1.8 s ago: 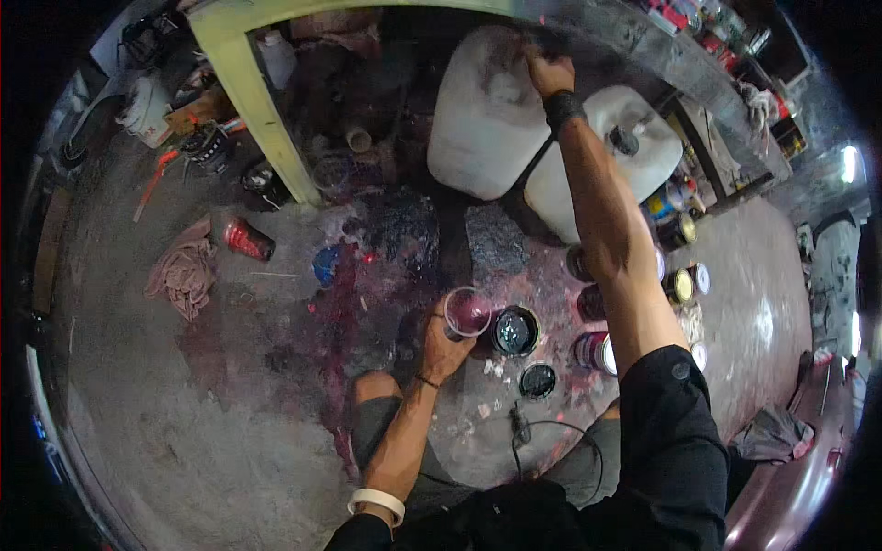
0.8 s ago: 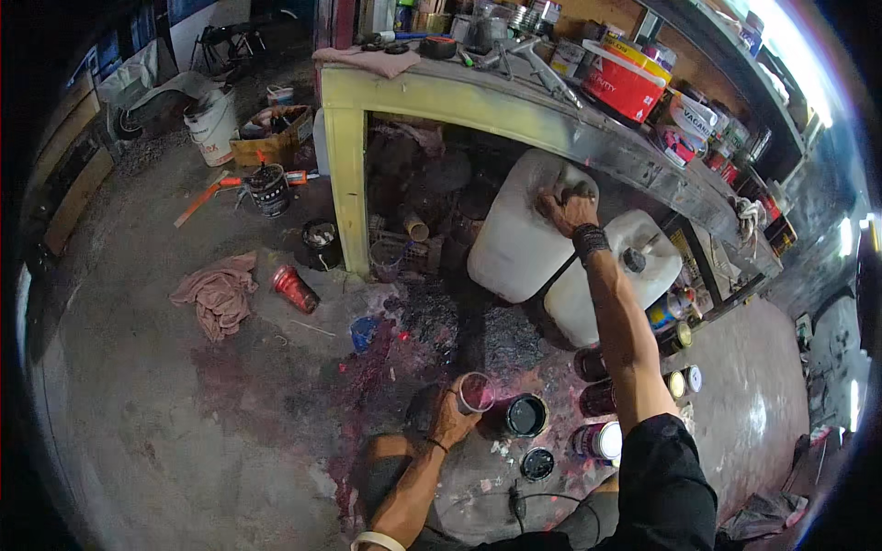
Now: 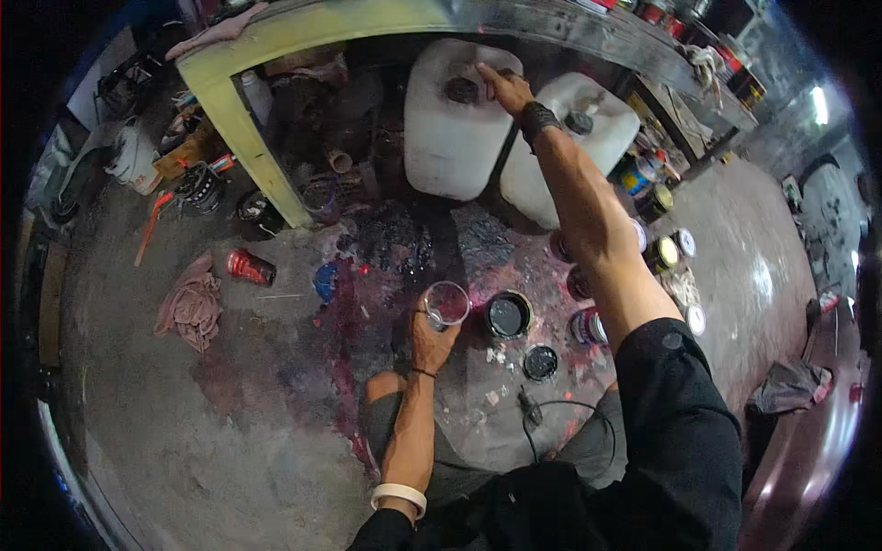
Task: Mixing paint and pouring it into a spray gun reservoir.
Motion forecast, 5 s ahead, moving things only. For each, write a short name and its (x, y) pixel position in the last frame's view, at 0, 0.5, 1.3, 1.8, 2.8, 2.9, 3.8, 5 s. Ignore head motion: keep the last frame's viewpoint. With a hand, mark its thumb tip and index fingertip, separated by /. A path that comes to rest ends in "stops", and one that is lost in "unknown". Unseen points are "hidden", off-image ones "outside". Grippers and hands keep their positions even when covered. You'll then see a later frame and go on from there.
clear plastic cup: (445, 304) (489, 290) (536, 285) (559, 282) stops
left hand: (461, 320)/(433, 288) (516, 316)/(477, 271) (491, 412)/(491, 394) (499, 410)/(512, 397) (517, 411)/(516, 403) (517, 409)/(517, 404) (512, 402)/(511, 399) (499, 419)/(508, 408)
right hand: (477, 67)/(486, 93) (504, 314)/(508, 234) (532, 282)/(561, 254) (598, 345)/(603, 336) (570, 354)/(568, 341) (569, 354)/(567, 341) (557, 362)/(553, 349) (542, 374)/(543, 367)

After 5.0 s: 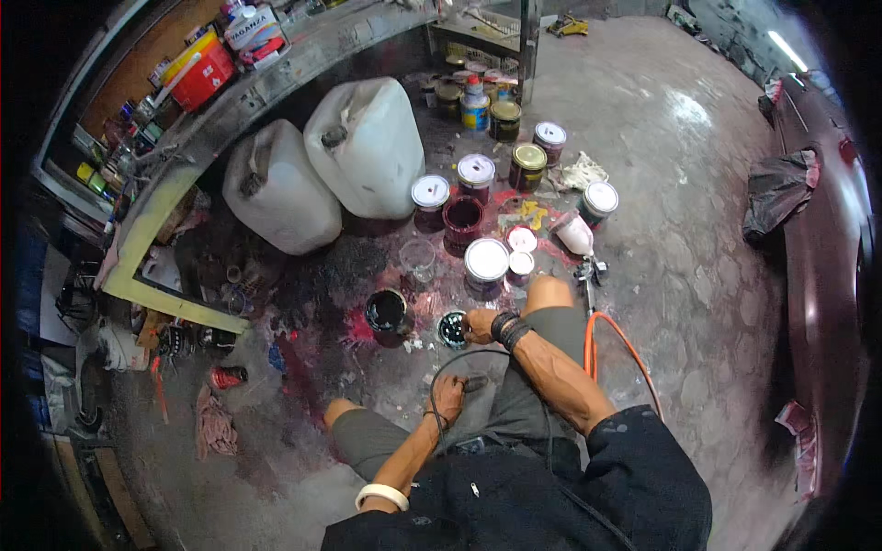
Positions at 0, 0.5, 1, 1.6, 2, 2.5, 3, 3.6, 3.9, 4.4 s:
long flat paint-stained stirring stick: hidden hidden hidden (479, 75) (479, 75) (471, 79) (468, 76) (496, 66) (525, 107) (369, 230)
left hand: (462, 394)/(464, 380) (456, 388)/(457, 376) (389, 257)/(384, 244) (381, 127)/(356, 111) (378, 130)/(355, 111) (382, 133)/(357, 111) (384, 134)/(360, 110) (393, 119)/(362, 104) (427, 137)/(397, 131) (311, 253)/(310, 250)
right hand: (467, 338)/(469, 330) (463, 332)/(464, 325) (517, 260)/(512, 257) (517, 121)/(513, 119) (507, 88)/(504, 88) (512, 79)/(505, 80) (511, 75)/(510, 79) (586, 77)/(582, 77) (653, 141)/(643, 135) (520, 190)/(505, 185)

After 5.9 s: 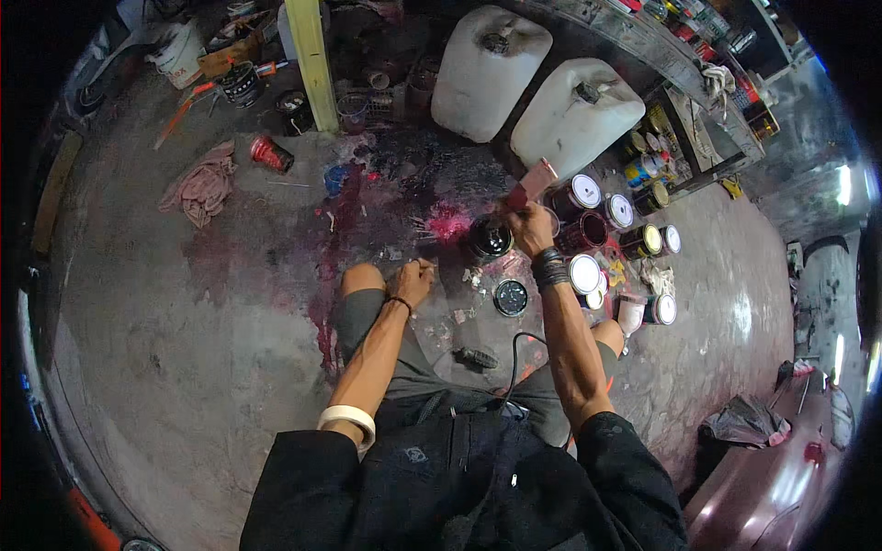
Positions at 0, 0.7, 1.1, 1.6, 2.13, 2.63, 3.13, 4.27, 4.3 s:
long flat paint-stained stirring stick: (521, 197) (528, 213) (534, 211) (533, 206) (526, 207) stops
right hand: (506, 211)/(507, 205) (517, 225)/(511, 211) (521, 226)/(523, 219) (520, 222)/(521, 215) (511, 219)/(514, 216) (515, 221)/(513, 211) (514, 223)/(514, 218) stops

